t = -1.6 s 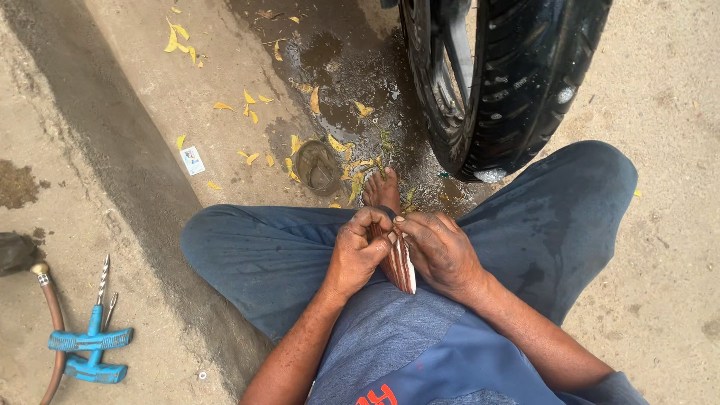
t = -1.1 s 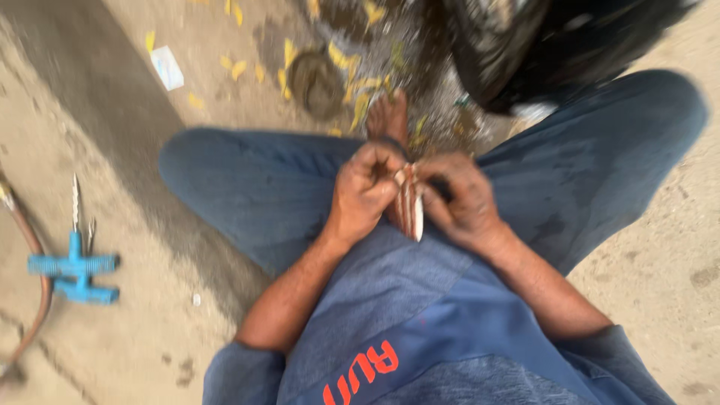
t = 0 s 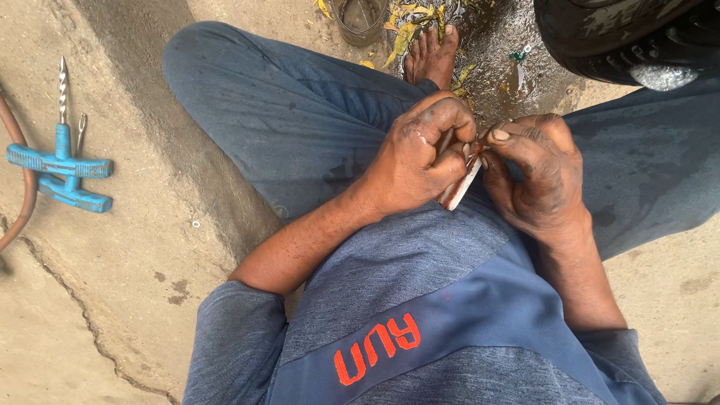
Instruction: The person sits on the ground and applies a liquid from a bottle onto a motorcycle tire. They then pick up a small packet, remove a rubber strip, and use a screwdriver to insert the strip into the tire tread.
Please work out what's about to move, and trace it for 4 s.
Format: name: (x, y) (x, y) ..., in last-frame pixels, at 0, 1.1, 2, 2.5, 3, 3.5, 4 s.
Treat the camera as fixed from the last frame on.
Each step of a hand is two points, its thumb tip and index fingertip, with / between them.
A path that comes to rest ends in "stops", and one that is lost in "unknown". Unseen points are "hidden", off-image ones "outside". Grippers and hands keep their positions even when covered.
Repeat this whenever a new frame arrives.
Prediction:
white card of brown tire plug strips: (464, 180) (443, 168) (465, 171) (474, 162) (483, 154) (472, 163) (475, 162)
left hand: (460, 148)/(461, 136) (447, 141)/(449, 100) (460, 154)/(463, 114) (475, 166)/(493, 135) (481, 159)/(496, 125) (470, 170)/(484, 135) (472, 166)/(486, 134)
right hand: (485, 147)/(501, 137) (469, 142)/(477, 138) (477, 158)/(498, 105) (493, 165)/(509, 116) (511, 156)/(544, 127) (497, 164)/(551, 135) (493, 168)/(550, 151)

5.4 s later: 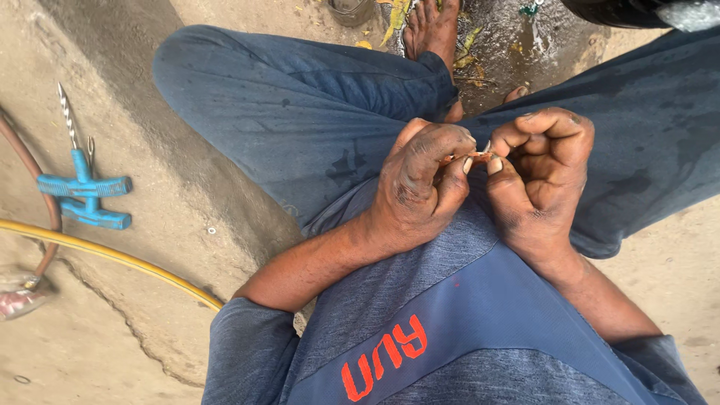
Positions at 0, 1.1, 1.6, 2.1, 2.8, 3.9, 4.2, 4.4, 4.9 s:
white card of brown tire plug strips: (472, 156) (477, 172) (503, 163) (492, 166) (467, 163) (464, 206) (468, 209) (476, 198) (472, 206)
left hand: (467, 163)/(469, 139) (473, 180)/(472, 166) (483, 176)/(493, 157) (479, 179)/(481, 164) (457, 168)/(462, 148) (475, 166)/(474, 154) (481, 169)/(480, 157) (487, 169)/(482, 159) (488, 177)/(481, 173)
right hand: (490, 161)/(528, 133) (486, 175)/(516, 113) (512, 167)/(528, 145) (508, 166)/(527, 133) (518, 155)/(533, 128) (487, 188)/(503, 166) (496, 193)/(509, 175) (501, 182)/(510, 159) (502, 184)/(500, 177)

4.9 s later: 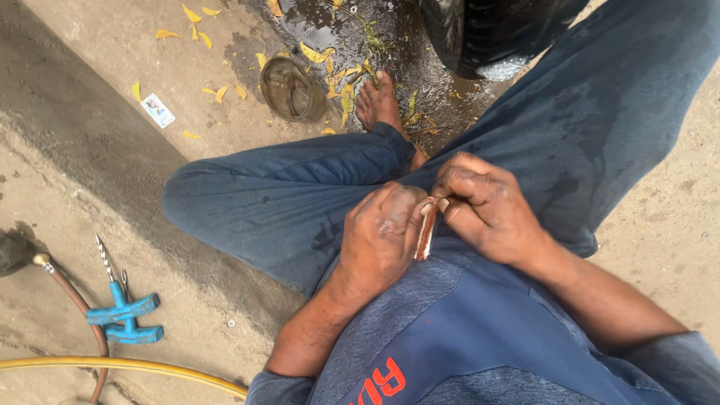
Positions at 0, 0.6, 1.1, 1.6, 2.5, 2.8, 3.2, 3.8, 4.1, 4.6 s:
white card of brown tire plug strips: (426, 230) (422, 241) (419, 230) (447, 245) (417, 238) (360, 230) (364, 286) (327, 235) (323, 260) (372, 243)
left hand: (428, 202)/(421, 201) (422, 211)/(417, 204) (423, 190)/(419, 186) (447, 201)/(447, 199) (384, 175)/(395, 183) (343, 175)/(352, 184) (383, 227)/(394, 239) (291, 189)/(304, 196) (297, 205)/(312, 211) (375, 196)/(365, 199)
right hand: (447, 205)/(443, 199) (451, 219)/(433, 197) (449, 201)/(444, 189) (473, 233)/(473, 209) (432, 210)/(431, 206) (430, 250)/(437, 221) (430, 216)/(444, 211) (388, 230)/(370, 217) (421, 199)/(407, 184) (443, 193)/(429, 174)

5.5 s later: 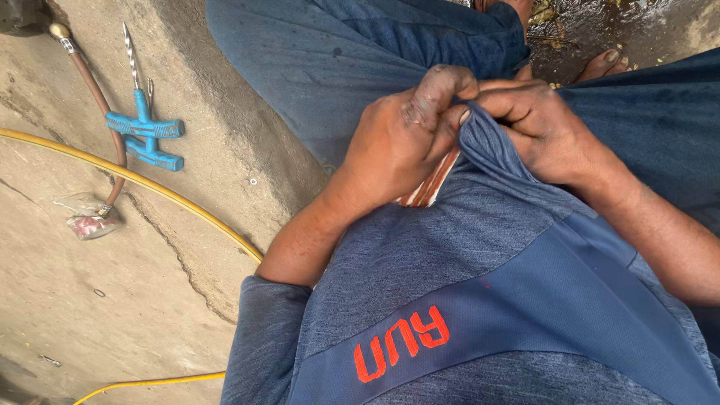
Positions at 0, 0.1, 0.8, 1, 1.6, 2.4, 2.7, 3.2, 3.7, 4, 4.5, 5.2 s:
white card of brown tire plug strips: (432, 178) (427, 178) (436, 158) (434, 152) (431, 147) (378, 120) (118, 133) (69, 200) (202, 197) stops
single brown rubber plug strip: hidden hidden hidden hidden hidden (420, 123) (423, 143) (412, 103) (413, 107) (413, 110) (404, 117) (393, 146)
blue T-handle plug insertion tool: outside outside outside outside outside outside outside outside (37, 166) (14, 189) outside (297, 136)
left hand: (468, 113)/(466, 89) (467, 114)/(465, 90) (415, 94)/(408, 87) (402, 92)/(395, 82) (429, 77)/(417, 63) (343, 39)/(330, 90) (62, 108)/(89, 126) (31, 164)/(5, 174) (113, 125)/(94, 123) (87, 144)/(78, 136) outside (377, 160)/(380, 131)
right hand: (466, 133)/(458, 127) (467, 135)/(459, 131) (471, 140)/(475, 141) (470, 143)/(469, 139) (472, 126)/(455, 132) (448, 132)/(447, 135) (480, 172)/(470, 157) (476, 127)/(453, 117) (471, 122)/(456, 122) (473, 122)/(456, 119) (460, 123)/(454, 125) (446, 122)/(434, 127)

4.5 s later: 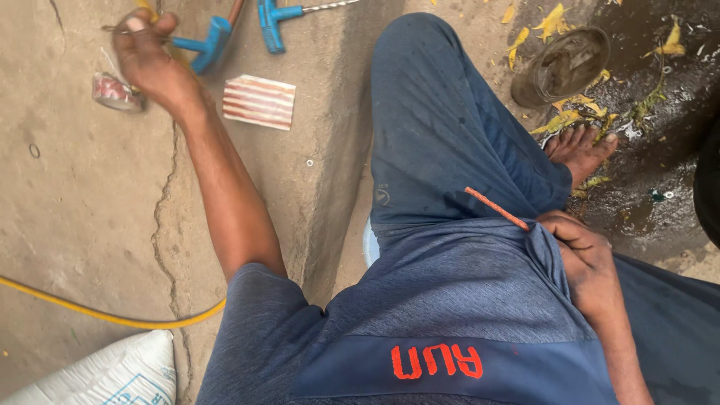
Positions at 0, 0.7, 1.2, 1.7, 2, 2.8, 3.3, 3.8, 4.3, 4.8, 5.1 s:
single brown rubber plug strip: (497, 208) (487, 223) (484, 230) (393, 155) (501, 158) (691, 232) (649, 232) (656, 248) (661, 260) (645, 256) (634, 249)
blue T-handle plug insertion tool: (200, 46) (469, 172) (506, 218) (609, 184) (675, 233) (604, 264) (604, 257) (574, 268) (552, 276) (539, 273) (535, 269)
left hand: (129, 20)/(140, 11) (467, 225)/(486, 206) (461, 227)/(470, 215) (374, 113)/(378, 107) (483, 142)/(482, 126) (598, 231)/(607, 217) (619, 247)/(625, 225) (617, 263)/(634, 238) (619, 282)/(613, 275) (612, 279)/(600, 272) (604, 277)/(596, 268)
right hand: (541, 241)/(532, 239) (538, 234)/(522, 231) (535, 235)/(525, 235) (582, 231)/(581, 220) (617, 258)/(646, 200) (719, 254)/(716, 237) (665, 239)/(653, 233) (678, 249)/(656, 247) (687, 263)/(656, 255) (660, 254)/(640, 248) (645, 249)/(627, 239)

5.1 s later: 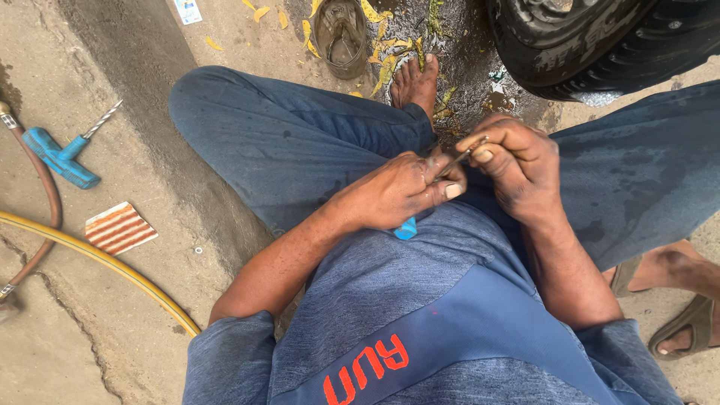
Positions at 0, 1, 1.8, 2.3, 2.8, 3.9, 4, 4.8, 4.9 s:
single brown rubber plug strip: (472, 150) (477, 146) (530, 175) (572, 197) (576, 211) (575, 173) (551, 168) (499, 147) (494, 145)
blue T-handle plug insertion tool: (411, 211) (404, 212) (416, 217) (438, 204) (447, 203) (470, 190) (455, 194) (414, 191) (413, 192)
left hand: (460, 189)/(459, 181) (456, 192)/(454, 193) (458, 201)/(474, 185) (484, 202)/(481, 197) (489, 202)/(483, 206) (532, 196)/(528, 169) (511, 190)/(507, 162) (456, 164)/(461, 145) (453, 165)/(460, 146)
right hand: (478, 146)/(466, 143) (483, 153)/(483, 154) (499, 170)/(494, 159) (561, 221)/(572, 198) (572, 229)/(562, 217) (573, 175)/(577, 173) (552, 167)/(554, 166) (481, 152)/(483, 124) (472, 169)/(493, 120)

